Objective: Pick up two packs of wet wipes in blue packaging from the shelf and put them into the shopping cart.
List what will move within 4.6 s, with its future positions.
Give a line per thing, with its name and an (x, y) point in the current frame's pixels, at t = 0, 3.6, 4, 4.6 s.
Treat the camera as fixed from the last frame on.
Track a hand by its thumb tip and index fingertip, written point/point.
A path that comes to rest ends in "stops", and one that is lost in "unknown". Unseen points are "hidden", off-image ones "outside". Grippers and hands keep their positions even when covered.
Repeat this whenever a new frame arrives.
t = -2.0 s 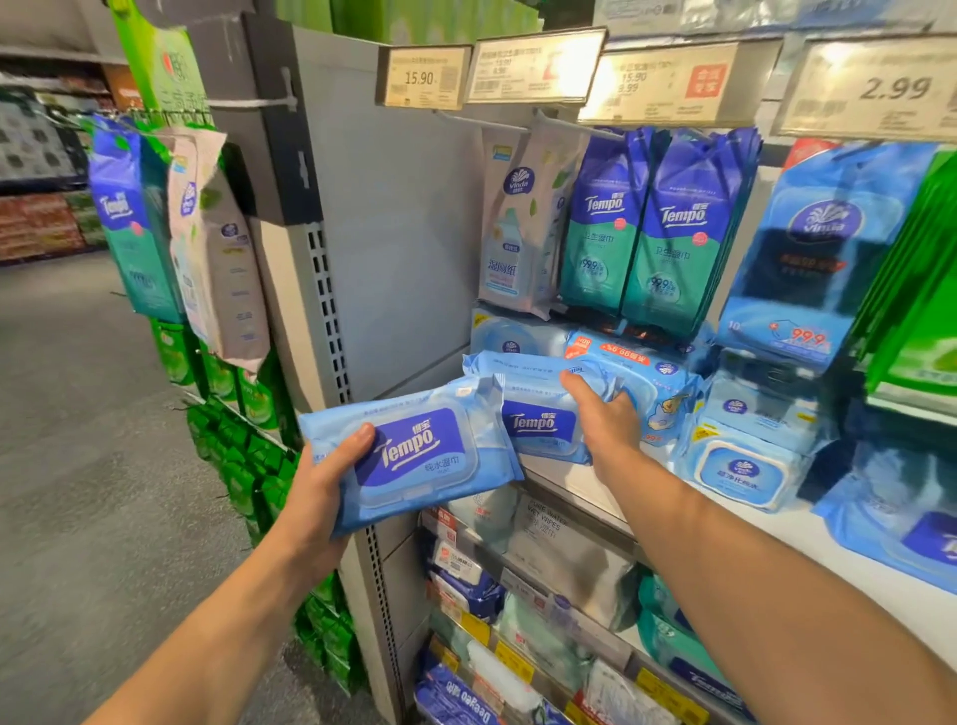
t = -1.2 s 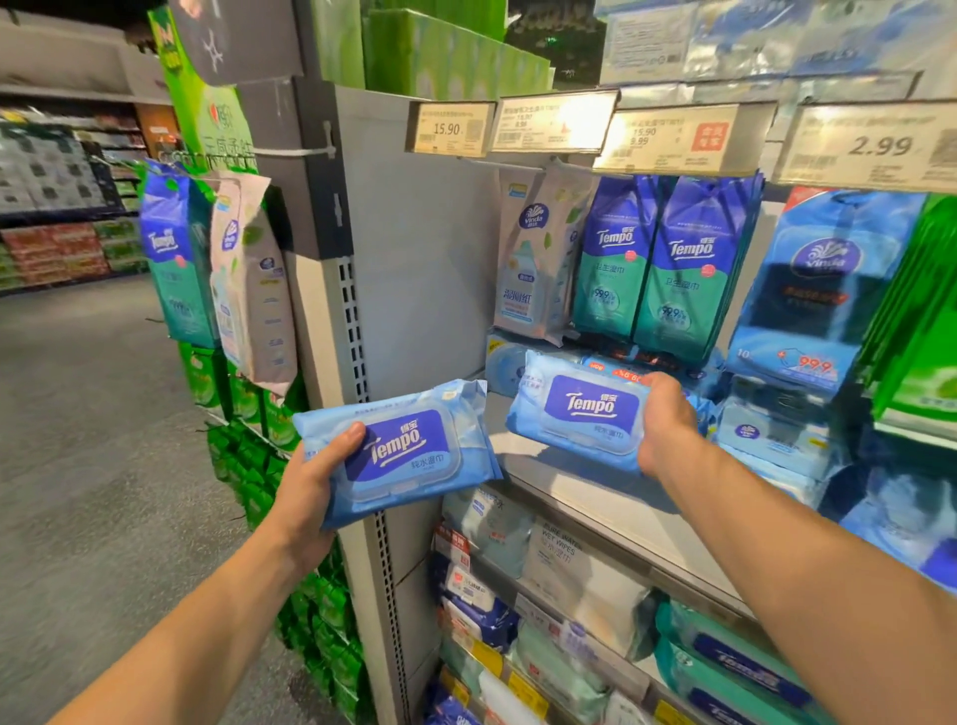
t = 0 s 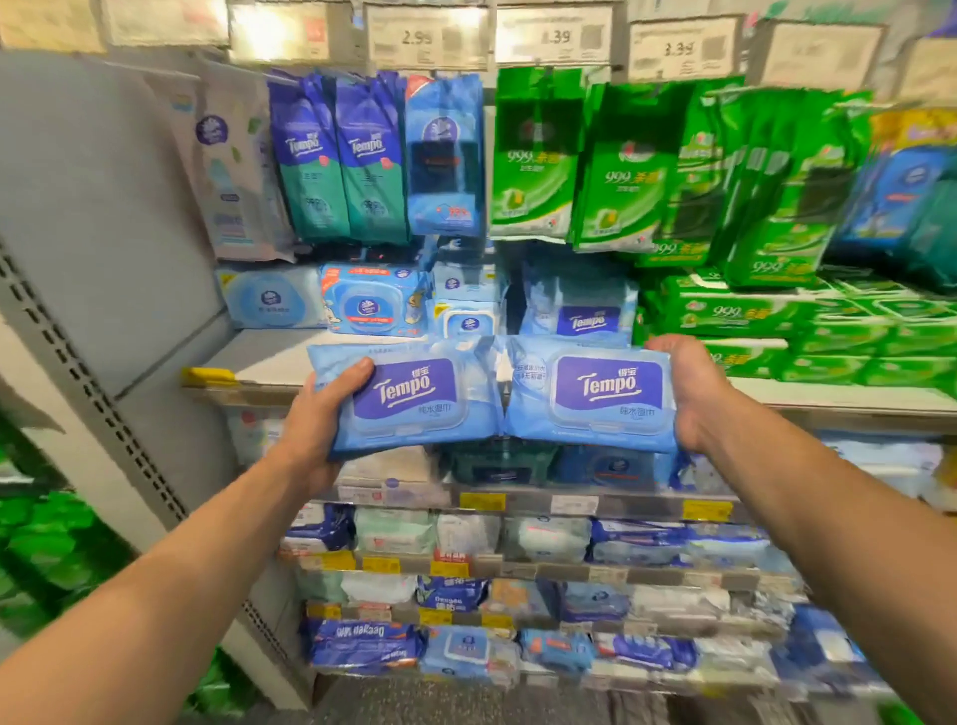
light blue Tempo wipes pack: (407, 393) hidden outside outside
light blue Tempo wipes pack: (595, 395) outside outside outside
left hand: (371, 368)/(382, 364) outside outside outside
right hand: (644, 352)/(621, 364) outside outside outside

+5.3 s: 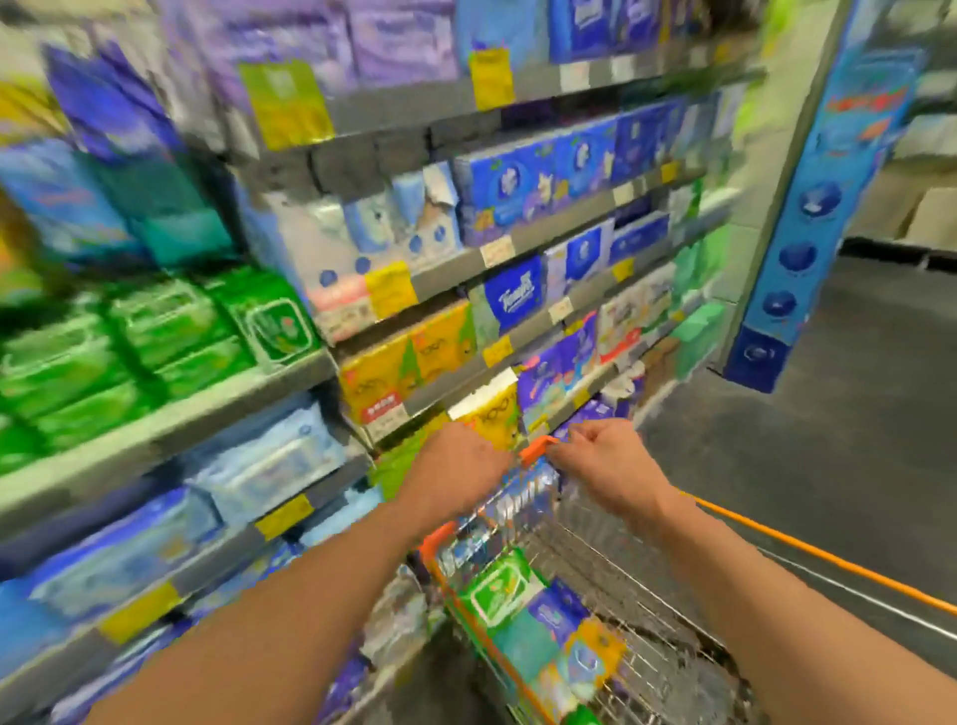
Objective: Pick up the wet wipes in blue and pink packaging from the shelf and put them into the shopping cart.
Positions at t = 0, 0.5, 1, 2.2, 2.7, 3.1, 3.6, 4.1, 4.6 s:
left hand: (505, 480)/(481, 490) (58, 514)/outside unknown
right hand: (554, 454)/(581, 461) (223, 468)/(252, 470) unknown

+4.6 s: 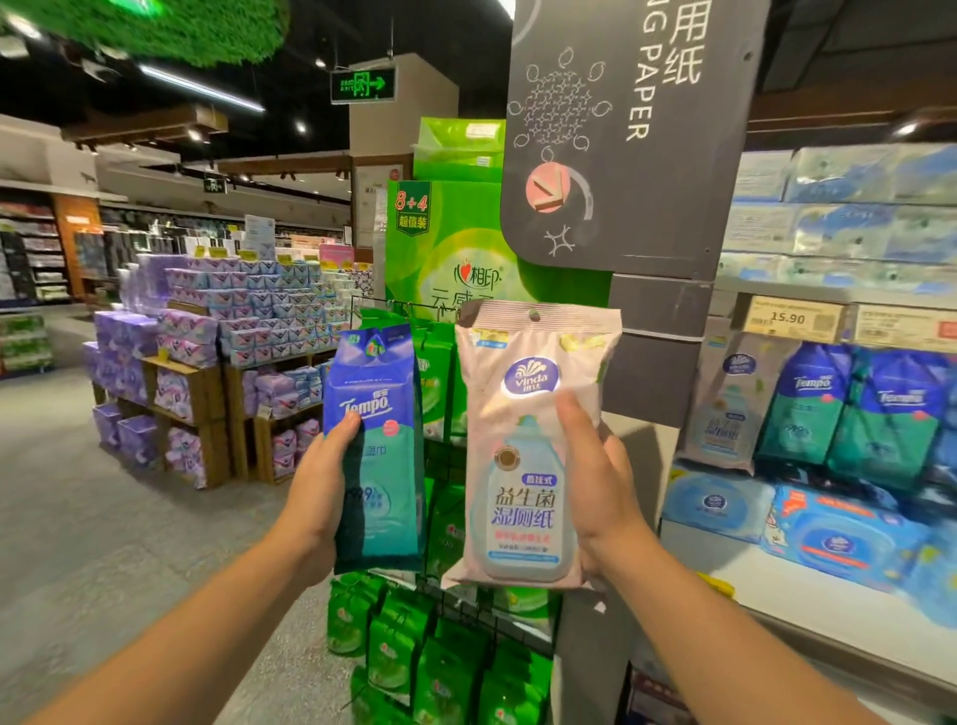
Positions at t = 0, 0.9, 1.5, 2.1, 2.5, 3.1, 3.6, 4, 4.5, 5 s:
blue and teal Tempo wipes pack: (375, 445) outside hidden hidden hidden hidden hidden hidden hidden hidden
pink Vinda wipes pack: (529, 444) outside hidden hidden hidden hidden hidden hidden hidden hidden
left hand: (355, 414)/(384, 434) (953, 615)/outside unknown
right hand: (543, 400)/(534, 410) outside unknown

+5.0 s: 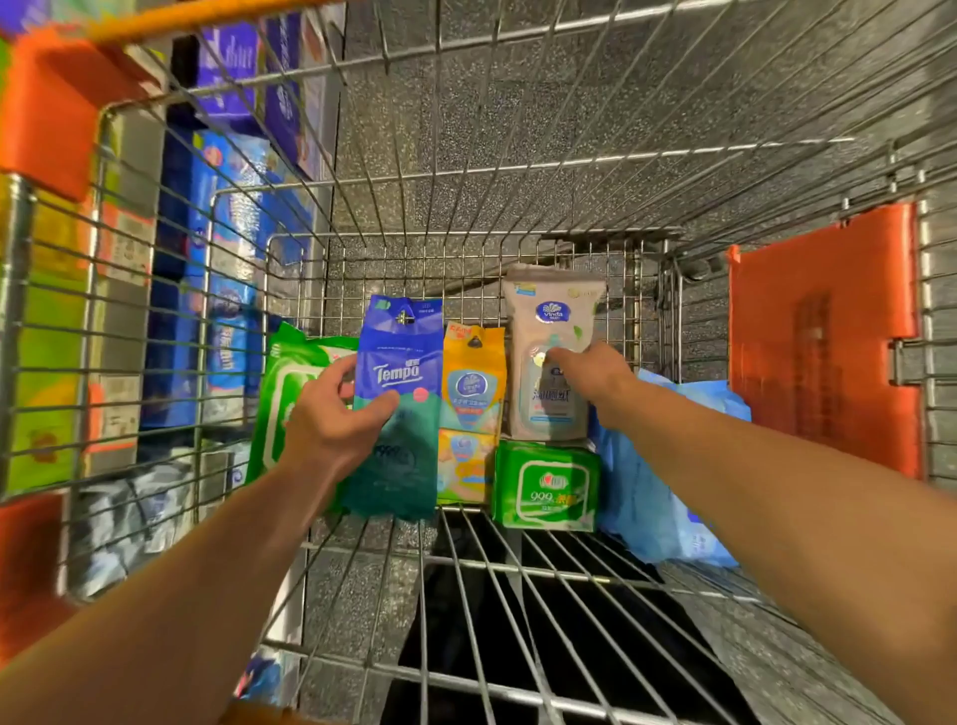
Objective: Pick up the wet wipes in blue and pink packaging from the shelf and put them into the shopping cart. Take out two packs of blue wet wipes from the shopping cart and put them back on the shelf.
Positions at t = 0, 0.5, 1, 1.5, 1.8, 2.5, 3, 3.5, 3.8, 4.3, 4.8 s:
left hand: (400, 392)/(376, 368) (348, 381)/(305, 444) outside unknown
right hand: (548, 354)/(559, 358) (557, 335)/(569, 379) unknown

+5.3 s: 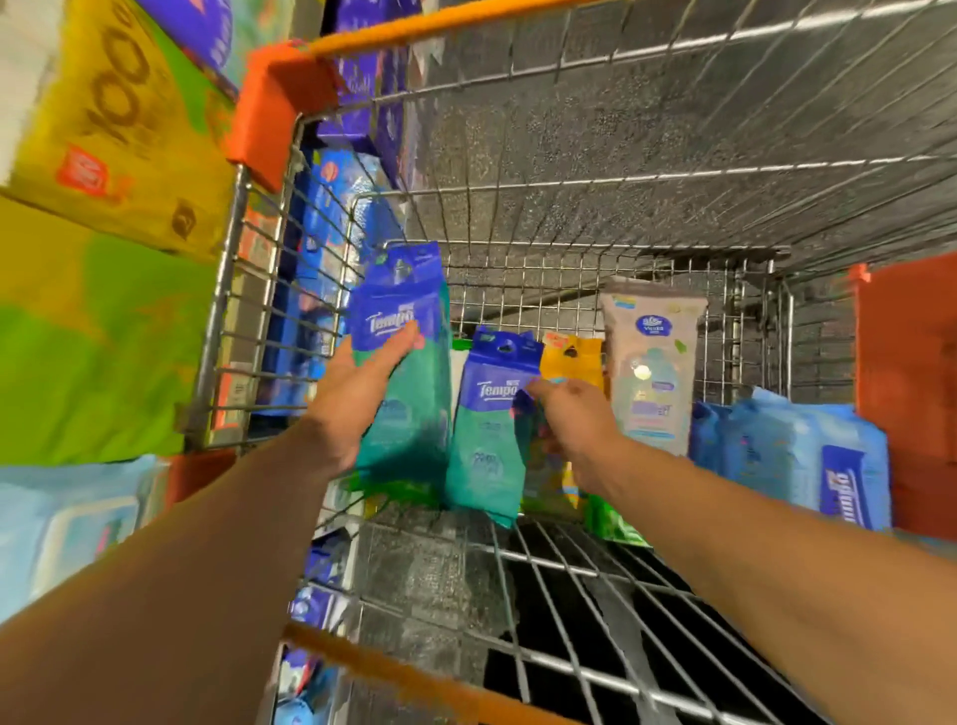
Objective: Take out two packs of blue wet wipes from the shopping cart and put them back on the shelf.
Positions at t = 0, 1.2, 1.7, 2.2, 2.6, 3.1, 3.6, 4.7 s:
blue and teal Tempo wipes pack: (401, 371) (449, 291) hidden hidden hidden hidden hidden hidden
blue and teal Tempo wipes pack: (492, 426) (594, 321) hidden hidden hidden hidden hidden hidden
left hand: (418, 331)/(412, 335) (397, 201)/(402, 235) unknown
right hand: (522, 376)/(540, 400) (598, 238)/(545, 281) unknown

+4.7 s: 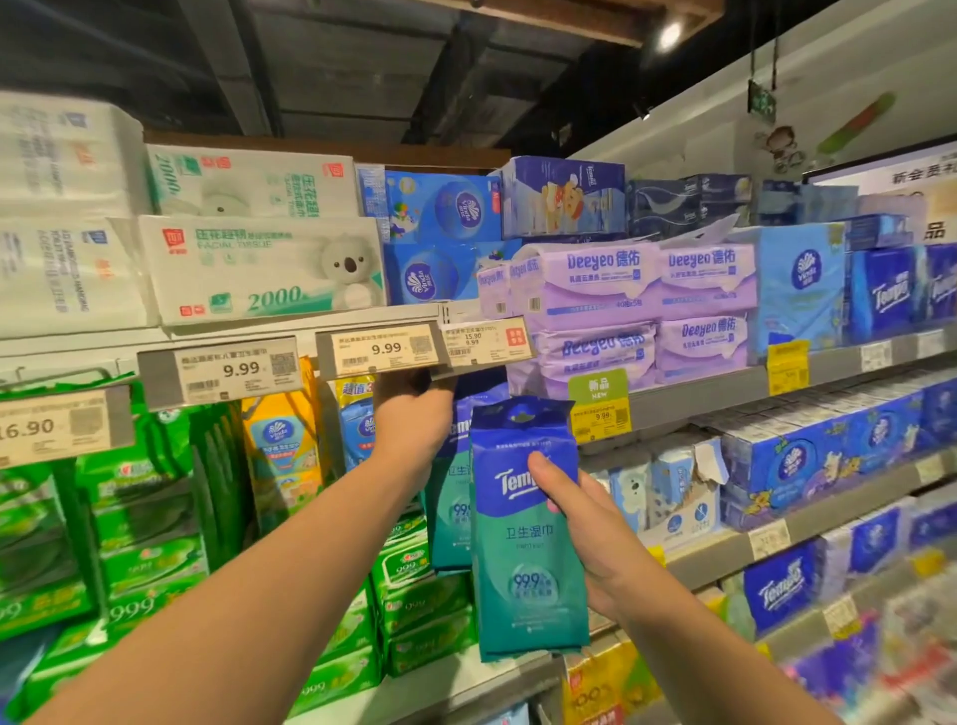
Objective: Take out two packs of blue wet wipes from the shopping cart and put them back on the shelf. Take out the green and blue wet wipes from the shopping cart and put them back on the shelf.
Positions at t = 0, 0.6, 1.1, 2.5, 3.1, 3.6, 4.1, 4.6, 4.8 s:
blue and teal Tempo wipes pack: (456, 475) (447, 462) (462, 448) hidden hidden hidden hidden hidden hidden
blue and teal Tempo wipes pack: (526, 528) (516, 548) (542, 587) (475, 464) (475, 471) (479, 505) hidden hidden hidden
left hand: (451, 375)/(447, 393) (436, 369)/(417, 371) (438, 371)/(399, 368) (436, 387)/(443, 423) (456, 384)/(434, 398) (558, 580)/(545, 570) outside outside outside
right hand: (526, 468)/(510, 469) (512, 487)/(499, 489) (528, 510)/(521, 525) (471, 362)/(471, 361) (462, 373)/(463, 363) (536, 474)/(564, 491) outside outside outside

